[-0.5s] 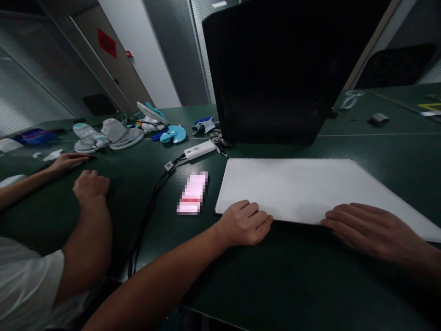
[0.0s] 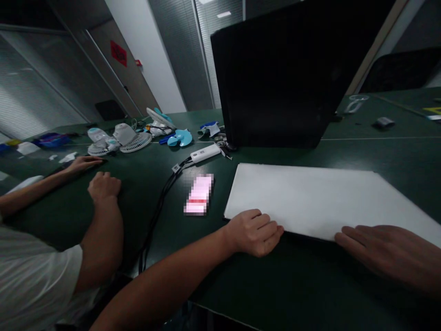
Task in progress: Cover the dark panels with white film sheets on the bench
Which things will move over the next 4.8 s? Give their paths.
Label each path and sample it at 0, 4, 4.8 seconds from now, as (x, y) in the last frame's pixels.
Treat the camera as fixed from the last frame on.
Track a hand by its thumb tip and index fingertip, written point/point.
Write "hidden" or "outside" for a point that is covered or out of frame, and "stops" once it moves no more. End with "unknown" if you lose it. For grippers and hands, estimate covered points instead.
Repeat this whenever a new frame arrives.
dark flat display panel: (317, 200) (308, 194) (308, 194)
matte translucent white film sheet: (317, 199) (391, 192) (307, 193)
left hand: (279, 230)/(274, 232) (275, 225)/(292, 218) (268, 227)/(259, 223)
right hand: (375, 250)/(336, 242) (383, 229)/(352, 212) (358, 184)/(351, 165)

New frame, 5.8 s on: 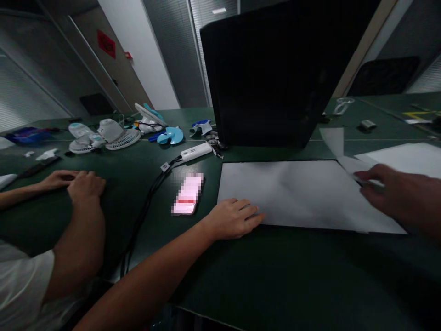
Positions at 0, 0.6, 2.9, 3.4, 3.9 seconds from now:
matte translucent white film sheet: hidden (296, 187) (286, 195) hidden hidden
matte translucent white film sheet: (410, 159) (410, 159) hidden (319, 194) hidden
left hand: (255, 225)/(261, 217) (258, 227)/(263, 226) (261, 225)/(275, 221) (258, 225)/(260, 223) (255, 226)/(263, 216)

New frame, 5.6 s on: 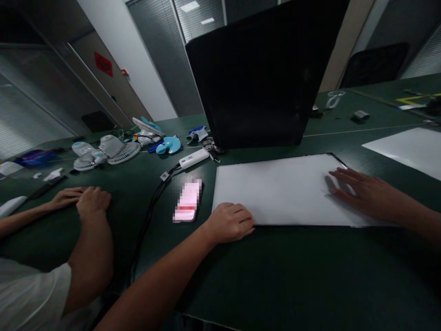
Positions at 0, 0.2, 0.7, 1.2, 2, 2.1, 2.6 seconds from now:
glossy white film sheet: (412, 149) (412, 149) hidden hidden (310, 191) (309, 191) (299, 189)
left hand: (255, 226)/(251, 222) (255, 226)/(251, 222) (254, 228)/(250, 223) (254, 228)/(249, 223) (255, 228)/(248, 225) (254, 226)/(248, 225) (255, 224)/(261, 220)

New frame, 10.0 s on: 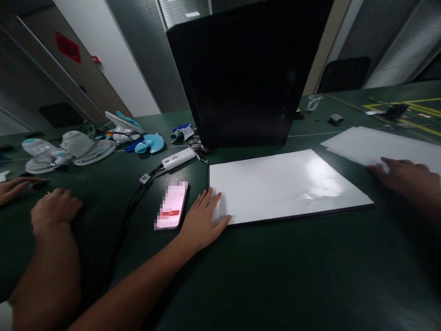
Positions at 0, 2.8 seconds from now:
matte translucent white film sheet: (386, 150) (335, 183)
left hand: (230, 217)/(220, 194) (217, 200)/(216, 190)
right hand: (369, 165)/(384, 160) (303, 204)/(292, 194)

